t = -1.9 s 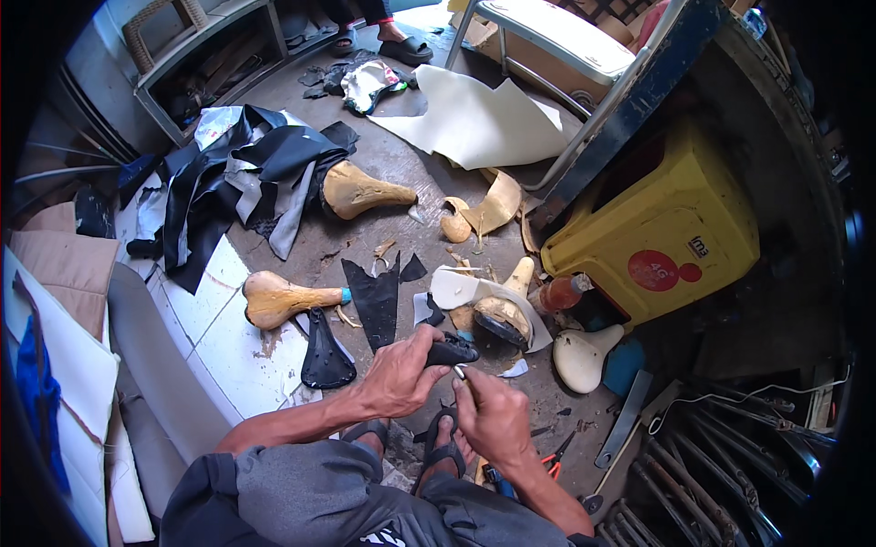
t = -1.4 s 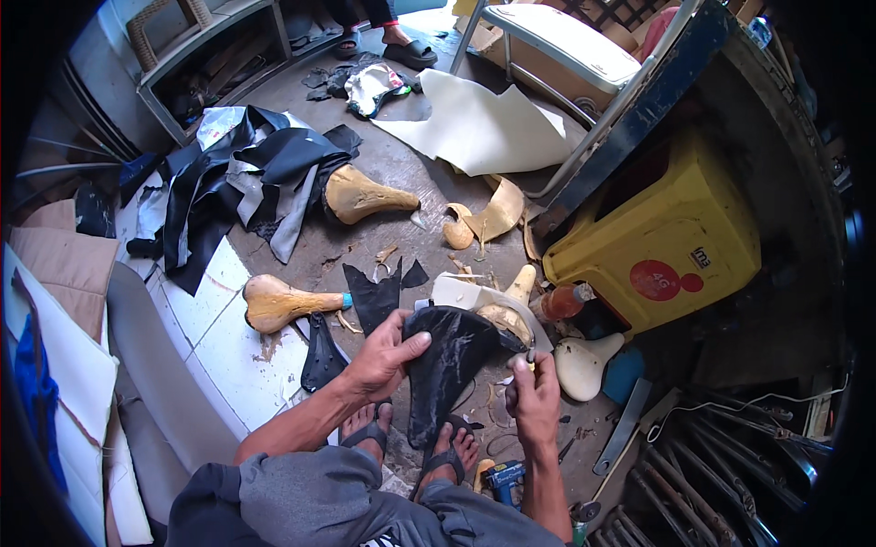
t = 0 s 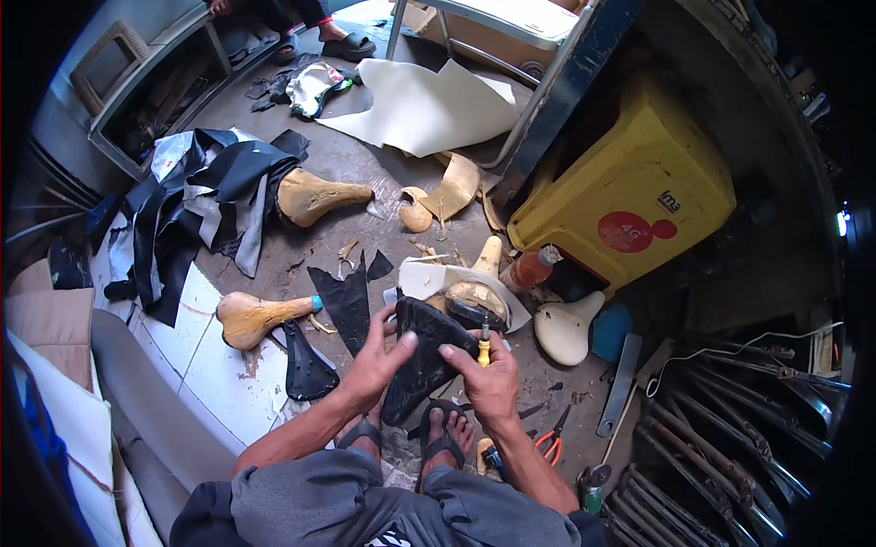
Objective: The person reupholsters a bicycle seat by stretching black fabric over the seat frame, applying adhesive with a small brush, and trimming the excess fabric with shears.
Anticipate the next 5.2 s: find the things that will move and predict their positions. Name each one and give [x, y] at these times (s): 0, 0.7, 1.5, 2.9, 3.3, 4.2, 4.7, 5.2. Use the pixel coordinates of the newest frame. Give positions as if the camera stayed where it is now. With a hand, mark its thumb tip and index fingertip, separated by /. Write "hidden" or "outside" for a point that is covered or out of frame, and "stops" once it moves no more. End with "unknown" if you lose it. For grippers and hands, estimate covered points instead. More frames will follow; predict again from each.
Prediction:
black fabric-covered bicycle seat: [426, 356] [407, 347] [400, 342] [466, 330] [471, 333] [489, 316] [492, 312] [470, 340]
small yellow-handled screwdriver: [483, 349] [513, 366] [456, 372] hidden [464, 401] stops
black plastic saddle shell: [308, 366] [308, 366] [308, 366] [407, 324] [421, 365] [430, 328] [432, 328] [343, 303]
left hand: [413, 340]/[400, 311] [399, 345]/[410, 330] [391, 330]/[406, 320] [394, 353]/[402, 309] [435, 328]/[451, 317] [450, 351]/[432, 290] [458, 351]/[434, 292] [367, 326]/[348, 296]
right hand: [446, 346]/[457, 338] [499, 362]/[503, 364] [452, 366]/[459, 348] [495, 345]/[469, 324] [499, 356]/[480, 317] [498, 343]/[478, 312] [490, 340]/[469, 313] [476, 357]/[447, 345]

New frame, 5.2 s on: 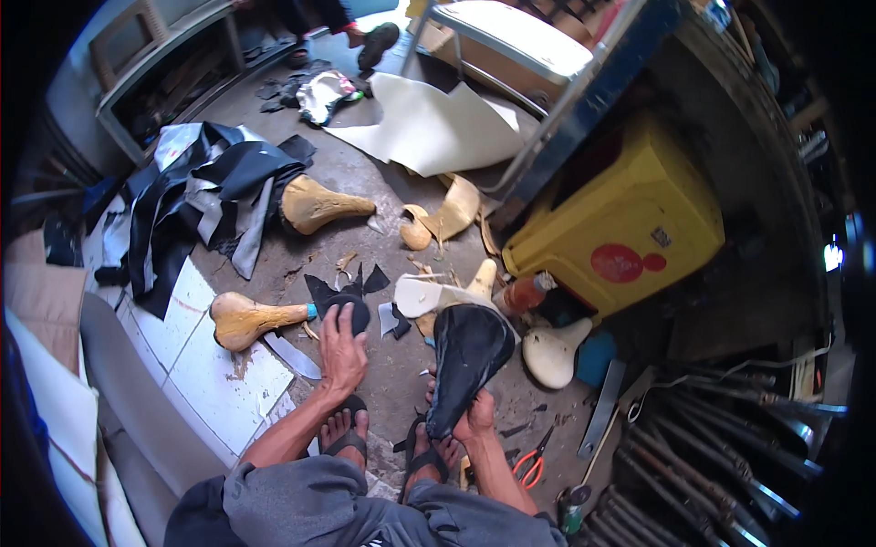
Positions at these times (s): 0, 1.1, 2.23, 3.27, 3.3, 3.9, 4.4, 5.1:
black fabric-covered bicycle seat: [467, 358] [414, 393] [379, 411] [374, 430] [374, 431] [376, 442] [370, 450] [371, 437]
orange-handled shears: [532, 461] [538, 459] [450, 438] [439, 451] [440, 452] [455, 452] [459, 454] [452, 441]
black plastic saddle shell: [346, 313] [334, 341] stops
left hand: [366, 338]/[350, 307] [406, 333]/[416, 340] [403, 350]/[413, 368] [404, 374]/[411, 392] [404, 375]/[411, 392] [417, 390]/[423, 408] [420, 407]/[421, 425] [414, 388]/[420, 409]
right hand: [472, 376]/[444, 362] [534, 466]/[549, 462] [460, 443]/[437, 454] [436, 465]/[429, 458] [435, 465]/[430, 458] [452, 464]/[445, 464] [457, 469]/[472, 460] [460, 461]/[460, 434]

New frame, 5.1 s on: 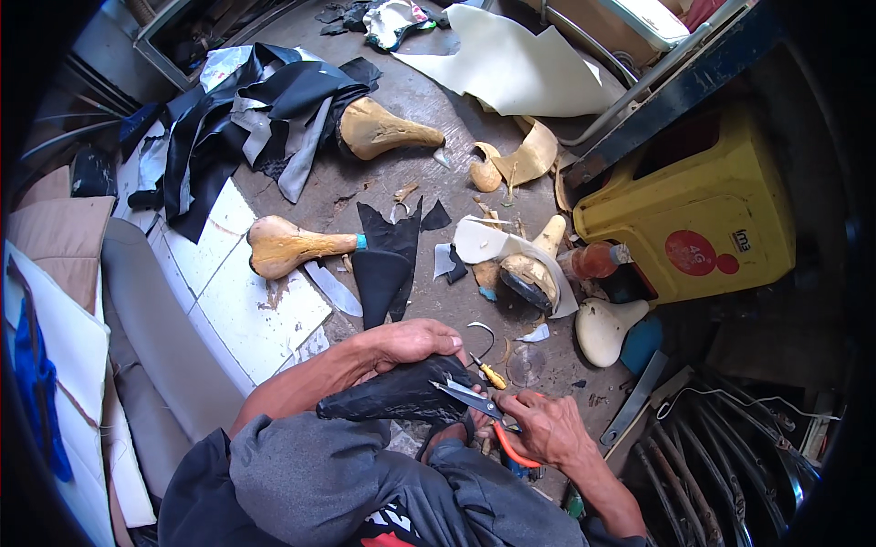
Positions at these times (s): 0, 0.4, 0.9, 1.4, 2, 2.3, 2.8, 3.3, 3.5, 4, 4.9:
black fabric-covered bicycle seat: [404, 391] [413, 387] [420, 377] [416, 390] [411, 398] [405, 406] [409, 406] [454, 376] [456, 378] [463, 365] [469, 361]
orange-handled shears: [495, 414] [488, 412] [493, 414] [499, 419] [505, 431] [502, 438] [506, 433] [494, 401] [498, 404] [551, 378] [543, 351]
left hand: [460, 344]/[462, 368] [458, 331]/[464, 352] [452, 311]/[463, 331] [470, 327]/[470, 357] [478, 326]/[468, 384] [486, 347]/[460, 399] [486, 342]/[469, 396] [453, 291]/[477, 326] [450, 292]/[476, 323] [459, 300]/[466, 303] [454, 318]/[460, 299]
right hand: [493, 431]/[500, 401] [480, 426]/[495, 404] [477, 429]/[479, 414] [495, 427]/[478, 423] [495, 442]/[487, 451] [496, 448]/[487, 459] [494, 450]/[501, 448] [477, 416]/[504, 392] [478, 415]/[504, 399] [526, 375]/[531, 358] [514, 348]/[531, 329]

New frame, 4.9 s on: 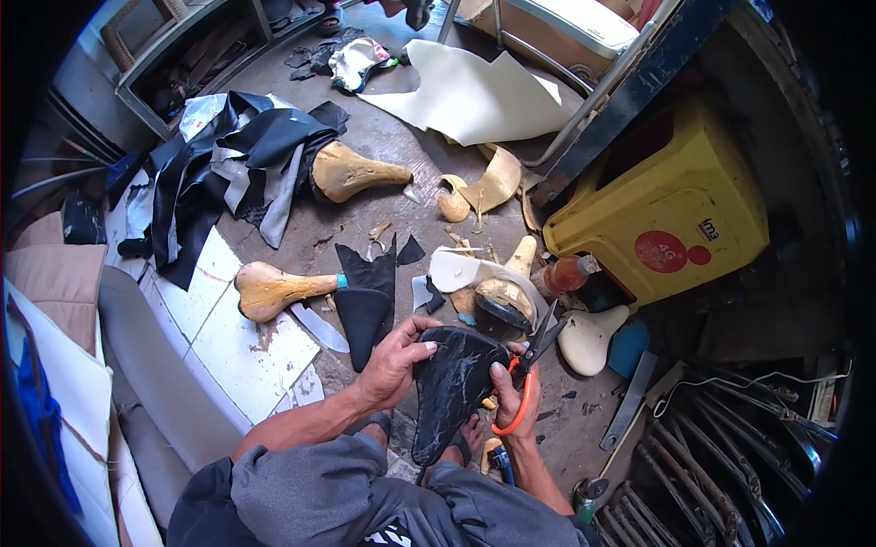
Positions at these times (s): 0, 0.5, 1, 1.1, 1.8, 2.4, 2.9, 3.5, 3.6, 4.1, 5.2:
black fabric-covered bicycle seat: [453, 383] [447, 392] [465, 373] [458, 366] [450, 372] [471, 410] stops
orange-handled shears: [524, 366] [520, 361] [531, 380] [526, 390] [533, 407] [527, 377] [538, 371] stops
left hand: [433, 344]/[438, 325] [444, 352]/[435, 344] [455, 386]/[443, 359] [444, 389]/[439, 370] [432, 401]/[439, 397] [474, 383]/[446, 370] [468, 385]/[454, 370] stops
right hand: [495, 366]/[511, 347] [486, 371]/[503, 344] [483, 396]/[515, 343] [482, 402]/[517, 347] [488, 410]/[524, 360] [486, 382]/[522, 343] [495, 376]/[531, 339] [493, 374]/[524, 343] stops

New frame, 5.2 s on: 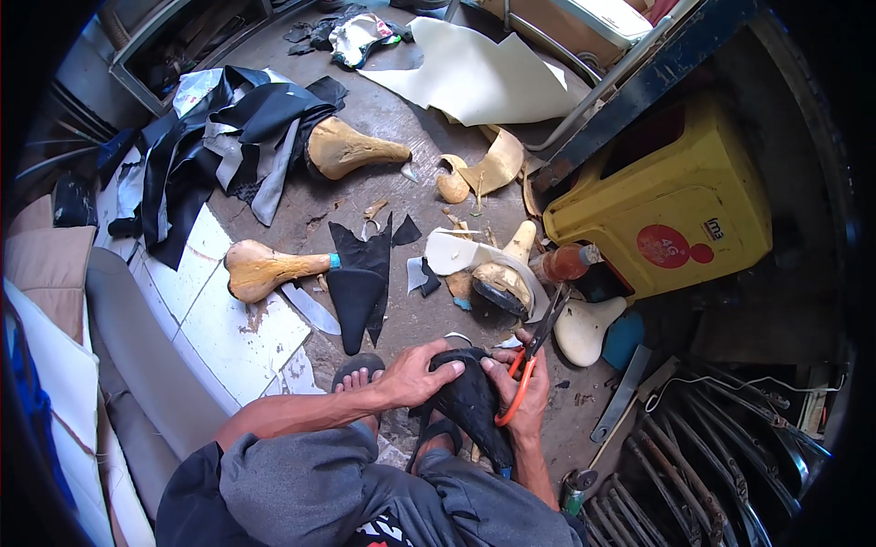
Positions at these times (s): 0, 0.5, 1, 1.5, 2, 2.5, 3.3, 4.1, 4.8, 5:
black fabric-covered bicycle seat: [469, 399] [460, 337] [460, 317] [457, 326] [439, 326] [431, 314] [460, 311] [450, 306] [459, 310] [464, 307]
orange-handled shears: [527, 357] [478, 385] [457, 381] [454, 381] [479, 382] [475, 376] [444, 377] [450, 378] [448, 374] [444, 368]
left hand: [461, 368]/[450, 359] [433, 326]/[430, 319] [424, 316]/[420, 307] [422, 317]/[417, 308] [415, 300]/[402, 303] [393, 286]/[402, 294] [417, 312]/[423, 301] [420, 327]/[416, 297] [424, 327]/[428, 301] [432, 326]/[435, 303]
right hand: [485, 363]/[516, 333] [482, 389]/[461, 380] [466, 381]/[433, 389] [470, 377]/[428, 389] [481, 391]/[450, 383] [473, 386]/[454, 370] [449, 381]/[422, 379] [463, 371]/[424, 387] [456, 369]/[421, 384] [448, 363]/[415, 377]

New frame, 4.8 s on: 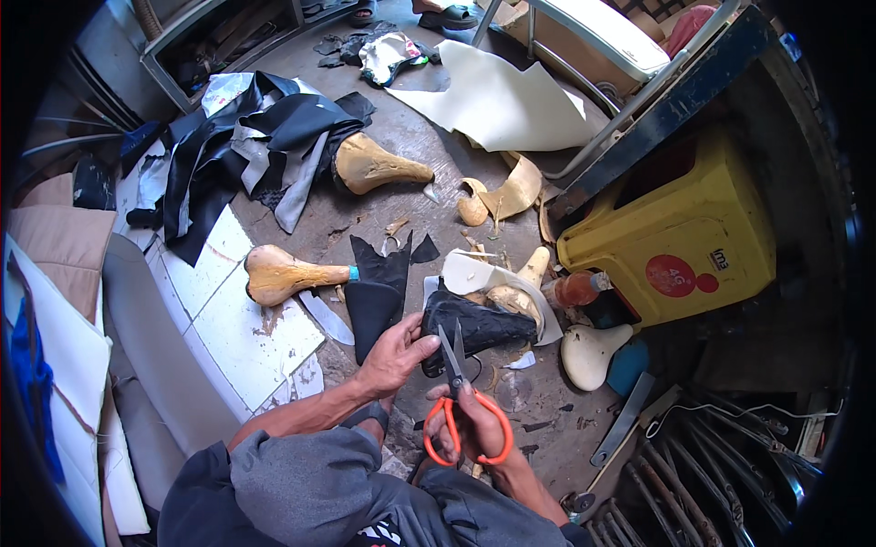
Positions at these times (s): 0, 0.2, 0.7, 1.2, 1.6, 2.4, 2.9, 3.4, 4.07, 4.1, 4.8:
black fabric-covered bicycle seat: [474, 328] [478, 326] [481, 332] [483, 338] [443, 389] [436, 402] [424, 405] [423, 398] [396, 419] stops
orange-handled shears: [458, 388] [455, 382] [458, 383] [464, 385] [512, 380] [493, 411] [497, 418] [482, 415] [469, 434] stops
left hand: [439, 342]/[444, 317] [447, 342]/[450, 320] [447, 343]/[452, 325] [449, 347]/[454, 325] [434, 336]/[441, 331] [436, 335]/[423, 348] [436, 343]/[430, 342] [435, 339]/[426, 344] [441, 351]/[411, 366] [442, 351]/[412, 366] [456, 352]/[433, 384]
right hand: [467, 383]/[432, 396] [460, 378]/[427, 390] [463, 378]/[433, 399] [477, 375]/[443, 395] [524, 372]/[487, 402] [474, 416]/[479, 428] [483, 425]/[480, 438] [474, 416]/[466, 440] [453, 440]/[458, 449] [454, 440]/[456, 450] [465, 446]/[459, 463]

